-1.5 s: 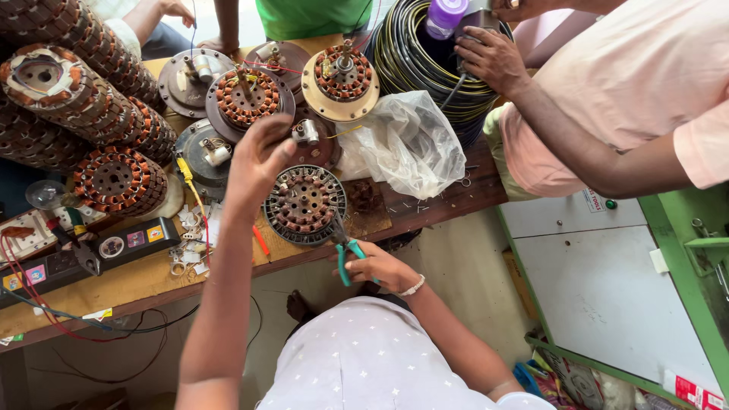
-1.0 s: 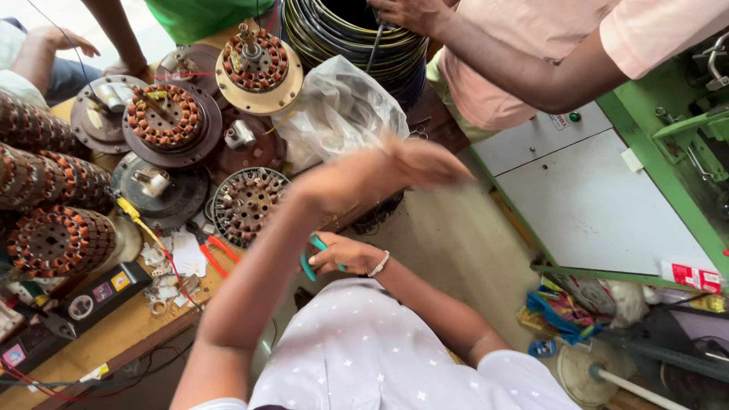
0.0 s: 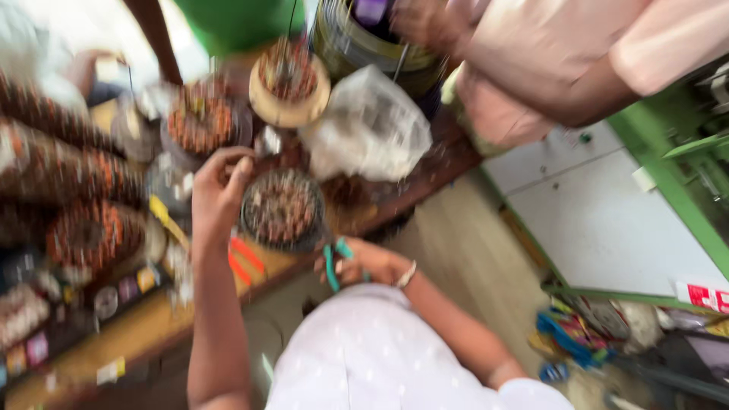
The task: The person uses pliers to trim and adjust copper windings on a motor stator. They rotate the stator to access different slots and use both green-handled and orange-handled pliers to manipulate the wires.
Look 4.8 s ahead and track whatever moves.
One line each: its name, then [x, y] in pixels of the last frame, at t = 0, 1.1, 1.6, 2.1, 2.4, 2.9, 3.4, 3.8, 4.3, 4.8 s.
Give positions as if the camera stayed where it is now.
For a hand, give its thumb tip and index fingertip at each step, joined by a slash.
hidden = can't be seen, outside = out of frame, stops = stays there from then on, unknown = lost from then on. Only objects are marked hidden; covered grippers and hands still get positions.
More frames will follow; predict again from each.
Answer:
green-handled needle-nose pliers: [333, 253] [325, 259] [331, 256] [320, 249] [319, 247] [321, 243] [321, 250] [343, 216] [362, 221] [338, 244]
partly stripped copper-wound stator with shaft: [280, 208] [272, 217] [272, 218] [267, 217] [268, 221] [270, 223] [268, 221] [270, 219] [270, 223] [264, 221]
left hand: [250, 159]/[254, 151] [239, 216]/[235, 209] [229, 220]/[232, 207] [223, 220]/[228, 207] [225, 224]/[229, 212] [227, 225]/[229, 213] [225, 223]/[227, 212] [232, 216]/[230, 209] [257, 209]/[246, 197] [243, 216]/[203, 211]
right hand: [337, 273]/[320, 252] [328, 273]/[314, 264] [333, 269]/[319, 261] [327, 257]/[313, 256] [323, 246]/[311, 261] [329, 251]/[316, 228] [317, 260]/[309, 265] [347, 219]/[336, 225] [357, 210]/[362, 209] [345, 248]/[337, 231]

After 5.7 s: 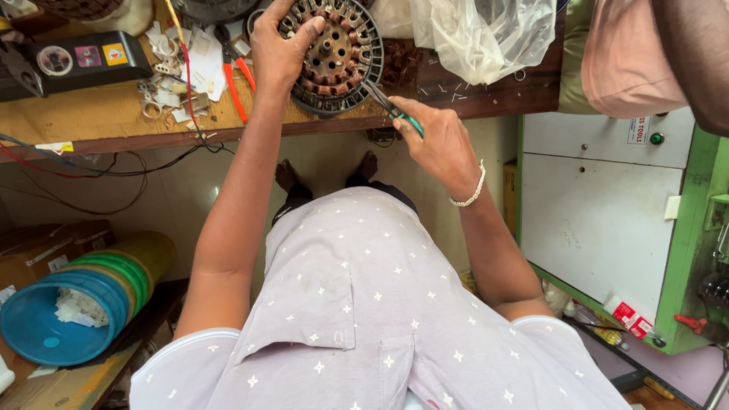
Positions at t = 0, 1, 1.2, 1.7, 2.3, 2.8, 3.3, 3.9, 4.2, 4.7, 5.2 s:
green-handled needle-nose pliers: [398, 114] [369, 112] [366, 119] [362, 109] [366, 111] [420, 119] [418, 95] [411, 109] [401, 117] [404, 114] [420, 115]
partly stripped copper-wound stator with shaft: [327, 52] [309, 52] [312, 49] [314, 47] [313, 50] [329, 50] [315, 47] [315, 54] [298, 56] stops
left hand: [320, 26]/outside [318, 26]/outside [316, 25]/outside [313, 24]/outside [316, 25]/outside [316, 22]/outside [298, 20]/[274, 7] [279, 29]/[282, 20] [271, 78]/[284, 80] [289, 146]/[284, 142] [43, 128]/outside
right hand: [394, 121]/[392, 94] [362, 135]/[363, 95] [374, 130]/[359, 125] [359, 124]/[371, 88] [358, 121]/[362, 106] [410, 120]/[416, 125] [432, 95]/[427, 87] [415, 119]/[418, 97] [406, 126]/[408, 104] [408, 122]/[413, 99] [424, 123]/[431, 101]

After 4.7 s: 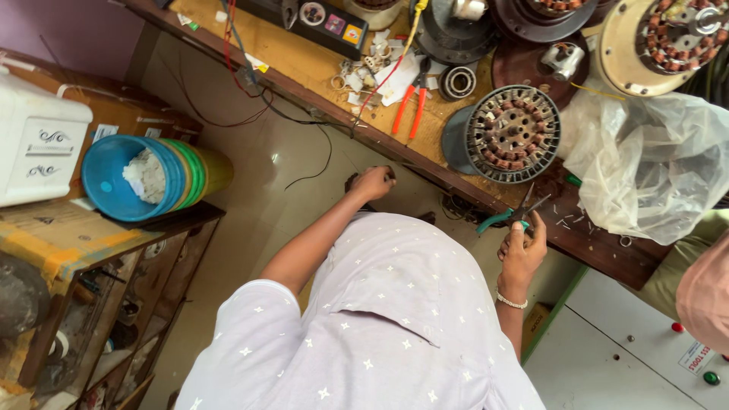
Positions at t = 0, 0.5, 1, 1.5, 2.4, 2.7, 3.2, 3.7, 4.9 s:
green-handled needle-nose pliers: [515, 216] [526, 225] [525, 239] [523, 247] [509, 222] [515, 219] [514, 212] [503, 210] [493, 204]
partly stripped copper-wound stator with shaft: [511, 132] [511, 132] [511, 132] [511, 132] [520, 144] [528, 145] [520, 142] [509, 139] [519, 139]
left hand: [395, 178]/[392, 173] [260, 56]/[252, 22] [250, 33]/outside unknown
right hand: [516, 224]/[528, 211] [526, 233]/[540, 221] [523, 249]/[536, 237] [522, 255]/[536, 245] [505, 228]/[521, 210] [509, 228]/[526, 207] [508, 221]/[521, 199] [497, 216]/[514, 195] [478, 209]/[496, 189]

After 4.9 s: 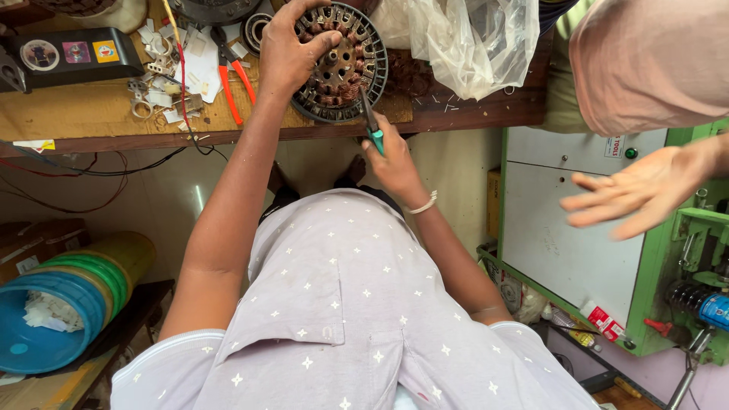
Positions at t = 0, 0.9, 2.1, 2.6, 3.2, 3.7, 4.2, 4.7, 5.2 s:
green-handled needle-nose pliers: [374, 130] [381, 127] [406, 136] [390, 127] [366, 127] [370, 122] [399, 131] [426, 113] [385, 139]
partly stripped copper-wound stator with shaft: [335, 59] [336, 63] [316, 58] [330, 56] [325, 61] [325, 57] [330, 55] stops
left hand: [334, 38]/[320, 2] [337, 39]/[317, 6] [293, 41]/[262, 18] [316, 29]/[293, 1] [324, 38]/[307, 7] [323, 35]/[302, 7] [323, 33]/[301, 6] [334, 35]/[311, 10] [316, 36]/[291, 26]
right hand: [364, 144]/[368, 112] [365, 130]/[367, 125] [407, 151]/[411, 122] [390, 138]/[391, 107] [364, 144]/[374, 100] [361, 142]/[357, 132] [386, 140]/[385, 125] [430, 109]/[438, 98] [389, 146]/[390, 117]

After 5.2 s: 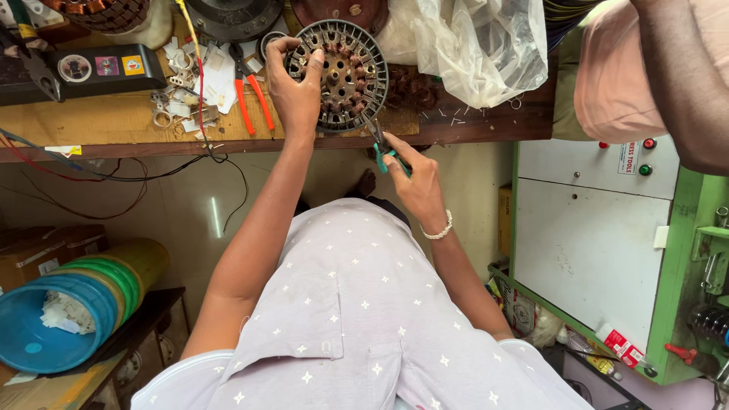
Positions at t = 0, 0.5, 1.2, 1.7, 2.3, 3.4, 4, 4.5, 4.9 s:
green-handled needle-nose pliers: [383, 147] [374, 138] [370, 138] [365, 143] [415, 149] [497, 121] stops
partly stripped copper-wound stator with shaft: [336, 73] [337, 68] [332, 72] [331, 72] [329, 74] [327, 72] [323, 81] [339, 62] [327, 71]
left hand: [319, 52]/[297, 43] [324, 55]/[304, 29] [319, 56]/[296, 33] [318, 55]/[296, 33] [317, 60]/[298, 38] [266, 205]/[261, 202] [267, 197]/[265, 190] [262, 248]/[258, 243] [259, 166]/[259, 152]
right hand: [387, 154]/[388, 126] [372, 155]/[378, 122] [368, 158]/[366, 135] [361, 160]/[355, 148] [405, 152]/[406, 153] [466, 146]/[466, 134] [299, 132]/[262, 70] [303, 118]/[317, 20] [337, 93]/[330, 73]

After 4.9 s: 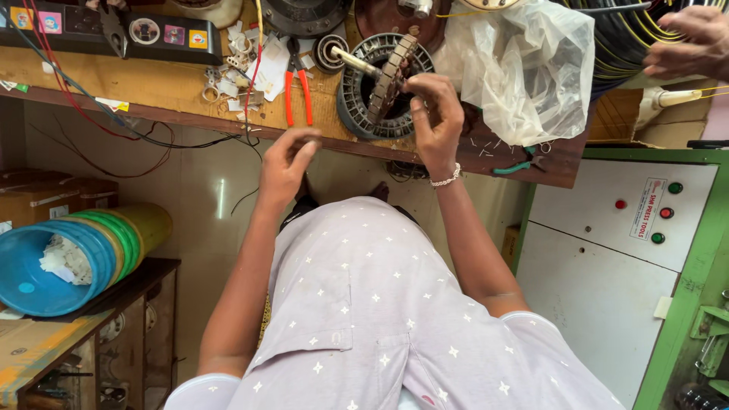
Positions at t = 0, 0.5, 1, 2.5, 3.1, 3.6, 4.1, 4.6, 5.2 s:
partly stripped copper-wound stator with shaft: [391, 77] [390, 70] [384, 73] [386, 75] [388, 73] [387, 72] [382, 66] [391, 68] [369, 71]
left hand: [311, 151]/[313, 138] [395, 96]/[389, 51] [378, 72]/[380, 55] [392, 90]/[386, 54] [386, 93]/[379, 53] [396, 102]/[389, 56] [388, 108]/[367, 55] [405, 92]/[385, 45] [393, 89]/[374, 49]
right hand: [411, 99]/[411, 80] [407, 110]/[405, 75] [407, 111]/[399, 67] [408, 109]/[411, 69] [398, 116]/[403, 75] [395, 118]/[419, 68] [393, 121]/[397, 74] [413, 105]/[428, 66] [686, 294]/[700, 297]

